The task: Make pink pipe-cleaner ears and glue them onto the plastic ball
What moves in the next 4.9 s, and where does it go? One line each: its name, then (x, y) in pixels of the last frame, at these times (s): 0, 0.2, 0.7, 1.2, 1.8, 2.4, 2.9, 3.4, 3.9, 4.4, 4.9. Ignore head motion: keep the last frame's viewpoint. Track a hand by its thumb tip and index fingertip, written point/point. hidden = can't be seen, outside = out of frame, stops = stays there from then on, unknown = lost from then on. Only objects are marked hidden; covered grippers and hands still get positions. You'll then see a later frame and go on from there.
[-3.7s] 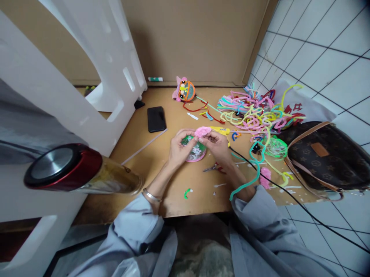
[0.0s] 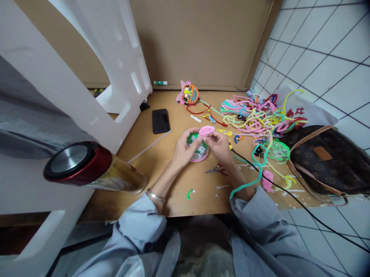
left hand: (202, 138)/(200, 131) (202, 135)/(202, 134) (202, 135)/(202, 134) (202, 136)/(202, 135) (204, 135)/(202, 136) (203, 136)/(201, 135) (203, 151)/(200, 128) (203, 150)/(201, 131) (202, 137)/(202, 137) stops
right hand: (202, 138)/(205, 140) (202, 138)/(205, 140) (201, 138)/(206, 142) (201, 136)/(202, 135) (201, 136)/(203, 138) (203, 139)/(206, 142) (202, 138)/(204, 140) (202, 138)/(204, 140) (203, 138)/(206, 142) (212, 139)/(212, 136) (222, 170)/(225, 172)

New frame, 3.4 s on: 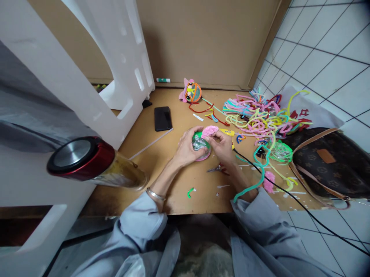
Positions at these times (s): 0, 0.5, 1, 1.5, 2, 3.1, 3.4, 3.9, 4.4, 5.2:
left hand: (205, 149)/(203, 129) (204, 136)/(204, 136) stops
right hand: (204, 137)/(206, 139) (205, 137)/(208, 141) (215, 138)/(215, 135) (224, 170)/(227, 172) (220, 149)/(226, 154) (269, 223)/(266, 229) (282, 195)/(277, 187) (288, 180)/(278, 174) (268, 150)/(267, 144) (214, 137)/(214, 130)

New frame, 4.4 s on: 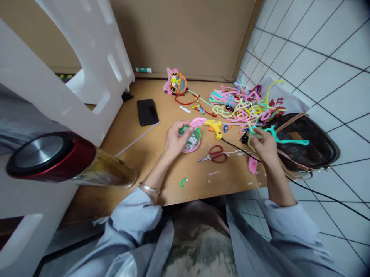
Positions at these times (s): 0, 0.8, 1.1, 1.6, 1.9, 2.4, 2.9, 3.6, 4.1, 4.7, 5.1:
left hand: (193, 128)/(193, 127) (193, 128)/(193, 127) (193, 127)/(193, 128) (189, 132)/(189, 123) (188, 134)/(188, 123) (189, 134)/(189, 124) (191, 127)/(191, 129) (192, 126)/(191, 130) (190, 127)/(191, 130) (191, 128)/(191, 129) (193, 136)/(190, 124)
right hand: (251, 137)/(250, 132) (202, 127)/(201, 120) (192, 127)/(194, 125) (191, 126)/(193, 125) (190, 128)/(193, 128) (193, 128)/(192, 128) (193, 128)/(195, 131) stops

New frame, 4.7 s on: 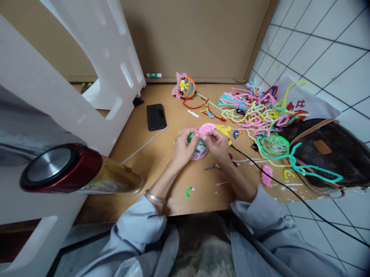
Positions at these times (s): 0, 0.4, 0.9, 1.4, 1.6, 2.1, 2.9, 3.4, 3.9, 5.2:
left hand: (199, 134)/(199, 136) (201, 143)/(198, 130) (200, 143)/(197, 130) (199, 143)/(197, 130) (199, 143)/(197, 131) (199, 143)/(196, 130) (198, 143)/(195, 130) (201, 144)/(195, 127) (199, 149)/(193, 125) (201, 150)/(195, 129)
right hand: (201, 136)/(205, 139) (203, 136)/(204, 139) (201, 137)/(203, 138) (201, 136)/(203, 138) (201, 136)/(203, 138) (201, 136)/(202, 137) (210, 134)/(210, 130) (198, 136)/(202, 136) (199, 130)/(204, 131) (202, 133)/(206, 135)

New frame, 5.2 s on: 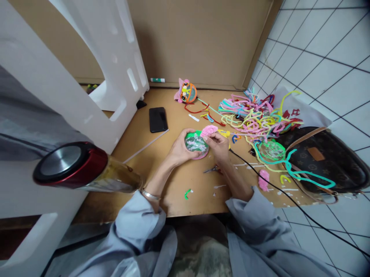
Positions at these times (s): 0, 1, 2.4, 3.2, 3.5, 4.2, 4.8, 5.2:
right hand: (202, 137)/(206, 139) (201, 139)/(207, 139) (202, 139)/(209, 129) (198, 141)/(207, 124) (202, 139)/(214, 121) (224, 143)/(225, 138) (231, 139)/(229, 135) (232, 140)/(231, 135)

